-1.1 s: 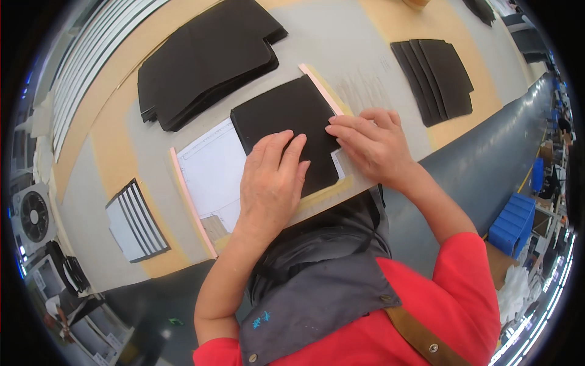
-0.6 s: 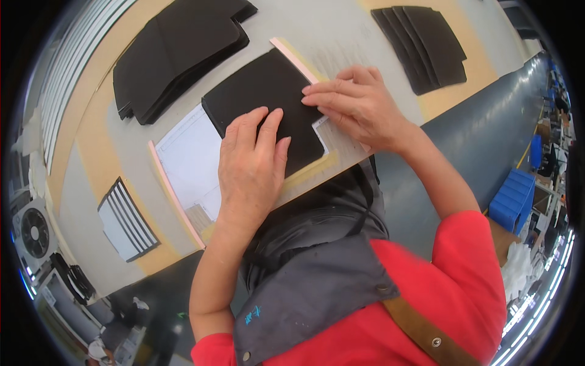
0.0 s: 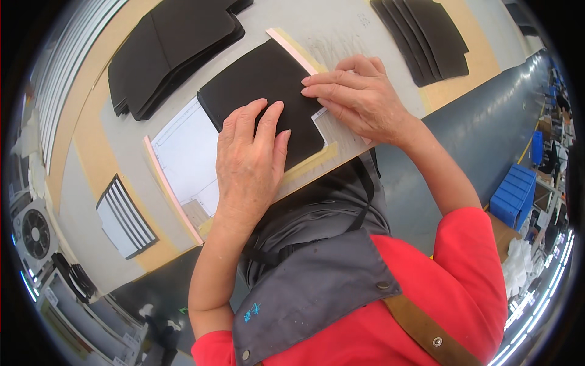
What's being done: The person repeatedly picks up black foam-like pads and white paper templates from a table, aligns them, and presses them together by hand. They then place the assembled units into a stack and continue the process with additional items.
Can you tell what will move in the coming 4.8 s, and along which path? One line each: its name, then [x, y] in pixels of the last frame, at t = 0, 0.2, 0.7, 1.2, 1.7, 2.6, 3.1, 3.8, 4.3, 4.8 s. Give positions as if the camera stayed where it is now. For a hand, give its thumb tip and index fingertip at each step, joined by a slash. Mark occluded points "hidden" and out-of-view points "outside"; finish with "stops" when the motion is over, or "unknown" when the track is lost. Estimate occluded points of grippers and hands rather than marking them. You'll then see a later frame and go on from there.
left hand: [281, 135]/[279, 105] [281, 136]/[275, 106] [288, 131]/[285, 100] [281, 134]/[282, 102] [276, 133]/[280, 102] [268, 147]/[262, 111] [261, 149]/[260, 115] [289, 121]/[296, 91] [294, 121]/[300, 90] [297, 117]/[304, 86]
right hand: [323, 103]/[310, 92] [322, 101]/[308, 92] [333, 93]/[314, 84] [346, 114]/[332, 100] [333, 119]/[318, 107] [330, 127]/[318, 115] [327, 129]/[316, 116] [340, 144]/[329, 129] [342, 129]/[332, 110] [358, 107]/[348, 95]

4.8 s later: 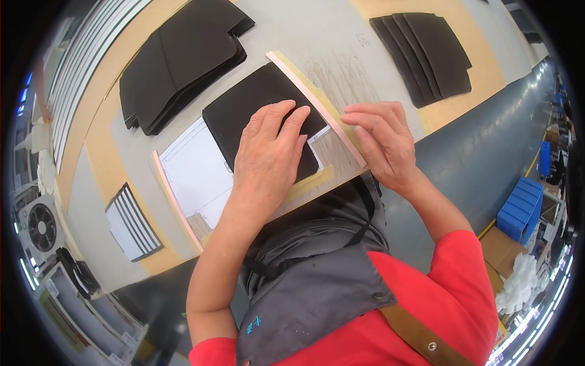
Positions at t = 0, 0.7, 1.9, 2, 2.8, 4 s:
left hand: [298, 138]/[304, 109] [291, 115]/[285, 84] [293, 112]/[285, 82] [293, 112]/[286, 82] [280, 112]/[282, 82] [295, 122]/[283, 85]

